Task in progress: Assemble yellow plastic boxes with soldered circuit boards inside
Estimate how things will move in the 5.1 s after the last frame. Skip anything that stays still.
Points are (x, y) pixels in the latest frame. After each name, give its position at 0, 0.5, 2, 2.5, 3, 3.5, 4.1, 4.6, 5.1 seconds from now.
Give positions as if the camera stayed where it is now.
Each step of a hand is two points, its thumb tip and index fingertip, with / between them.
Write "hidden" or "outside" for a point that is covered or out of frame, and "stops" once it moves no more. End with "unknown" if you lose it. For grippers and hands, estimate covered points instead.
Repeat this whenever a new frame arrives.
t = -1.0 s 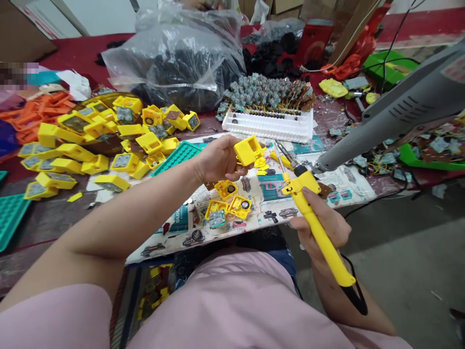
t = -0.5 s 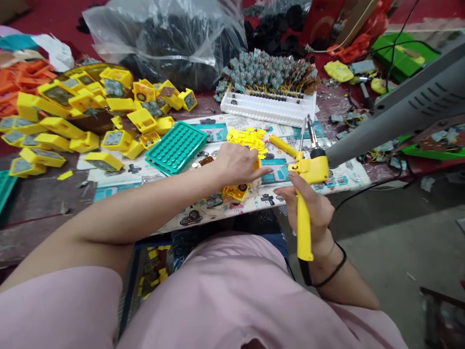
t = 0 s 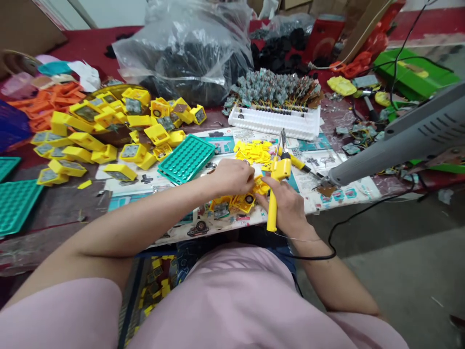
yellow soldering gun: (277, 184) (281, 184) (278, 181) (306, 194) (323, 224) (307, 224) (306, 224) (317, 219) (319, 215)
left hand: (250, 179)/(245, 180) (228, 117)/(231, 118) (247, 139)/(248, 141) (250, 177)/(253, 179) (251, 182)/(251, 182) stops
right hand: (258, 192)/(262, 179) (261, 190)/(265, 178) (259, 188)/(258, 179) (283, 204)/(284, 183) (308, 222)/(316, 202) (292, 227)/(303, 220) (295, 222)/(299, 222) (305, 222)/(313, 217) (303, 213)/(316, 193)

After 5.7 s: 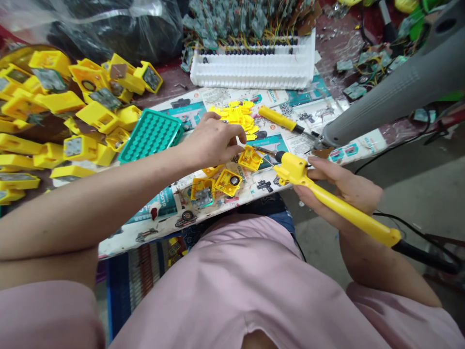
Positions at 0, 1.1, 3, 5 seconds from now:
yellow soldering gun: (309, 182) (323, 190) (346, 101) (346, 101)
left hand: (240, 147)/(242, 146) (241, 150)/(242, 150) (230, 140)/(237, 136) (280, 242)/(271, 222)
right hand: (294, 184)/(307, 158) (303, 193)/(315, 190) unknown

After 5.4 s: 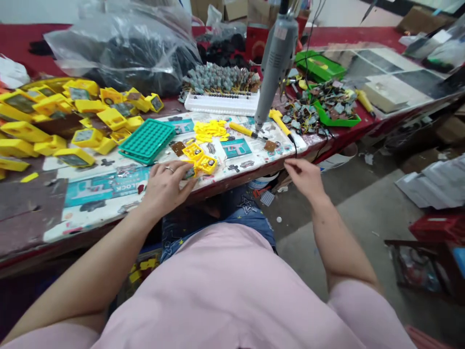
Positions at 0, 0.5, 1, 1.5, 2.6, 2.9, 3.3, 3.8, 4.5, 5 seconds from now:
yellow-handled screwdriver: (242, 129) (242, 129) (245, 124) (181, 134) (233, 173) (222, 191) (215, 201) (231, 174) (224, 192) (244, 172)
yellow plastic box: (206, 165) (206, 165) (206, 165) (206, 165) (194, 168) (199, 178) (202, 178) (186, 173) (202, 169) (214, 162)
left hand: (197, 175)/(196, 165) (221, 141)/(226, 142) (232, 122)/(236, 123) (187, 141)/(183, 140) (195, 177)/(187, 154) (200, 182)/(194, 166) (201, 181)/(196, 167) (184, 175)/(188, 165) (195, 163)/(205, 165) (208, 155)/(223, 159)
right hand: (286, 165)/(283, 162) (264, 140)/(263, 140) (264, 143)/(261, 144) (281, 137)/(276, 133) (217, 171)/(209, 159) (212, 188)/(199, 179) (205, 193)/(193, 186) (216, 174)/(213, 164) (211, 184)/(203, 177) (230, 165)/(228, 157)

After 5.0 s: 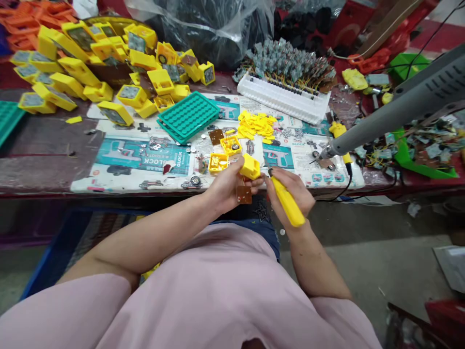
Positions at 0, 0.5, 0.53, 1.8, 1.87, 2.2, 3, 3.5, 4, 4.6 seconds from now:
yellow-handled screwdriver: (286, 201) (293, 196) (291, 195) (250, 191) (250, 188) (236, 202) (285, 208) (250, 200) (246, 186) (282, 182)
yellow plastic box: (250, 167) (176, 166) (175, 168) (171, 163) stops
yellow plastic box: (218, 163) (218, 163) (218, 163) (223, 168) (224, 168) (223, 167) (216, 154) (214, 161) (205, 154) (189, 149)
left hand: (248, 158)/(262, 169) (187, 167)/(182, 150) (190, 168)/(185, 150) (227, 177)/(224, 137) (227, 177)/(224, 137) (223, 176)/(225, 136) (210, 144)/(229, 152) (221, 171)/(215, 156) (211, 160)/(205, 150) (178, 140)/(197, 143)
right hand: (270, 181)/(273, 174) (269, 181)/(272, 174) (267, 181)/(270, 174) (231, 181)/(222, 176) (230, 180)/(222, 175) (228, 186)/(214, 180) (250, 190)/(254, 182) (228, 186)/(228, 179) (229, 174)/(229, 169) (251, 169)/(255, 163)

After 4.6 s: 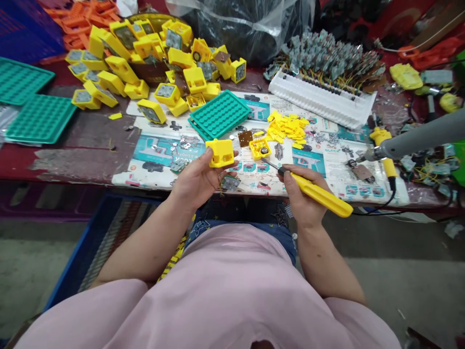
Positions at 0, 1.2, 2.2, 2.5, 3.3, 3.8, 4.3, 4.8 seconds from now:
yellow-handled screwdriver: (318, 194) (334, 194) (299, 204) (288, 205) (303, 199) (333, 207) (366, 220) (308, 198)
yellow plastic box: (220, 152) (245, 176) stops
yellow plastic box: (259, 148) (270, 169) (270, 169) (270, 169) (268, 168) (274, 161) (278, 154) (276, 157)
left hand: (211, 143)/(227, 145) (261, 160)/(261, 163) (263, 174)/(259, 170) (263, 173)/(257, 170) (263, 178)/(274, 148) (277, 169)/(282, 143) (290, 149)/(285, 151) (287, 165)/(273, 151)
right hand: (283, 177)/(288, 170) (304, 176)/(311, 165) (280, 187)/(276, 179) (281, 186)/(278, 177) (283, 184)/(283, 176) (311, 184)/(320, 176) (325, 192)/(332, 186) (293, 181)/(292, 175)

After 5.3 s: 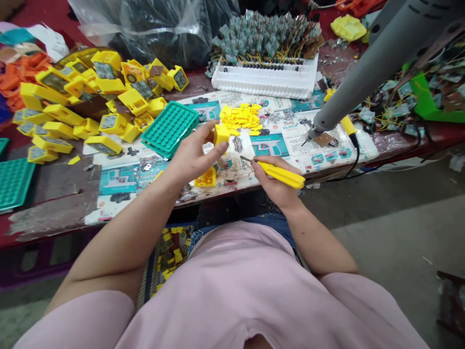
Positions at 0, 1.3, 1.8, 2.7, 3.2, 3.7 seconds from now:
yellow-handled screwdriver: (280, 174) (300, 160) stops
yellow plastic box: (206, 177) (206, 177) (193, 184) (190, 185) stops
yellow plastic box: (221, 135) (241, 165) (248, 163) (138, 205) (165, 217) (173, 213)
left hand: (227, 145)/(222, 127) (181, 174)/(182, 163) (197, 191)/(194, 162) (131, 225)/(152, 183) (139, 232)/(180, 197) (154, 228)/(183, 193)
right hand: (255, 165)/(255, 161) (286, 175)/(282, 165) (240, 175)/(241, 143) (139, 219)/(66, 208) (198, 162)/(199, 159) (164, 160)/(165, 157)

